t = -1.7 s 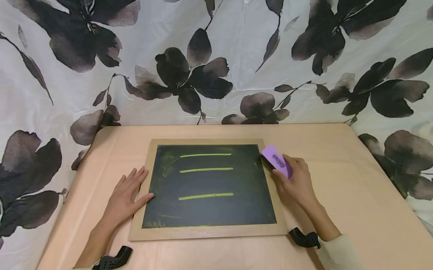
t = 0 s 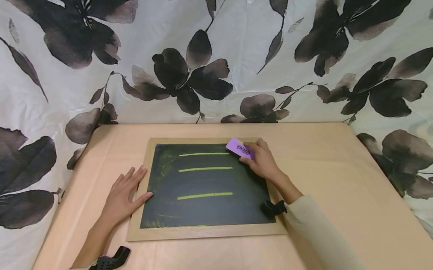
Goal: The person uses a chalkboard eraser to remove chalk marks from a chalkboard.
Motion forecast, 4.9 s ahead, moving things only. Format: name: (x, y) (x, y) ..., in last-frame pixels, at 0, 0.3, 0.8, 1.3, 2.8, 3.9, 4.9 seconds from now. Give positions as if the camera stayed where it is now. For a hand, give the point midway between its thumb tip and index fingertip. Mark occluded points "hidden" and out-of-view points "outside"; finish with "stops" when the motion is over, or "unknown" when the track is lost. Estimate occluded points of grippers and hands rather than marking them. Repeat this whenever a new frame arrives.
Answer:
purple chalkboard eraser: (241, 149) (238, 151) (218, 150) (199, 150) (197, 156) (244, 163) (208, 157)
left hand: (153, 182) (154, 186) (155, 184) (154, 184) (149, 187) stops
right hand: (247, 152) (243, 154) (225, 152) (206, 152) (204, 158) (249, 166) (214, 160)

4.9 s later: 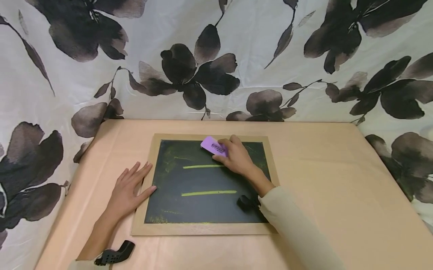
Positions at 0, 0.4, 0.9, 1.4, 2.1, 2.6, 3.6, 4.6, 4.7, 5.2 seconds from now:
purple chalkboard eraser: (215, 147) (193, 147) (183, 148) (180, 153) (218, 151) (246, 160) (226, 160) (191, 160) (188, 160) (174, 161)
right hand: (221, 150) (199, 149) (188, 150) (185, 154) (223, 151) (252, 161) (232, 164) (197, 165) (194, 165) (180, 165)

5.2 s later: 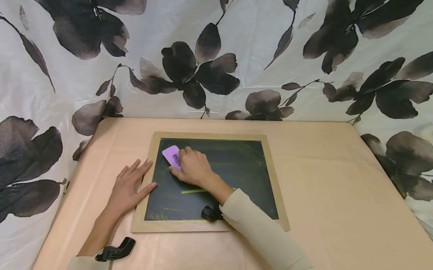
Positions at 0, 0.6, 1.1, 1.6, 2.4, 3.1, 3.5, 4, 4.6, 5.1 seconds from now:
purple chalkboard eraser: (174, 158) (168, 164) (188, 163) (220, 156) (242, 159) (202, 152) (180, 151) (169, 157) (167, 166) (176, 173)
right hand: (180, 162) (175, 168) (193, 166) (224, 159) (247, 162) (207, 157) (185, 155) (175, 160) (172, 167) (181, 174)

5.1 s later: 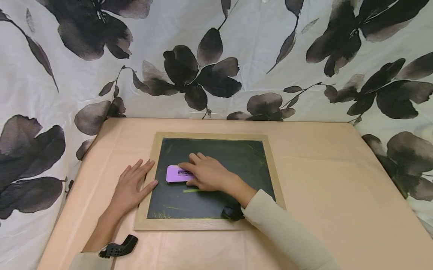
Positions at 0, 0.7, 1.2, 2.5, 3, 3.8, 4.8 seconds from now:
purple chalkboard eraser: (182, 174) (227, 165) (241, 181) (221, 181) (209, 181) (179, 183) (199, 189)
right hand: (186, 175) (232, 167) (247, 183) (227, 183) (215, 183) (185, 185) (204, 191)

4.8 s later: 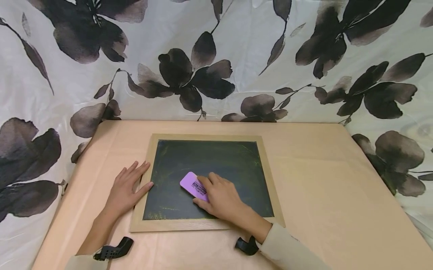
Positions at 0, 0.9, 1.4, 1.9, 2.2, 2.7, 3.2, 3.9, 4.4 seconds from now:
purple chalkboard eraser: (196, 187) (239, 178) (236, 176) (211, 171) (196, 168) (171, 176) (165, 195) (174, 196) (246, 162)
right hand: (200, 189) (242, 180) (238, 179) (214, 172) (198, 170) (174, 179) (167, 198) (177, 196) (250, 162)

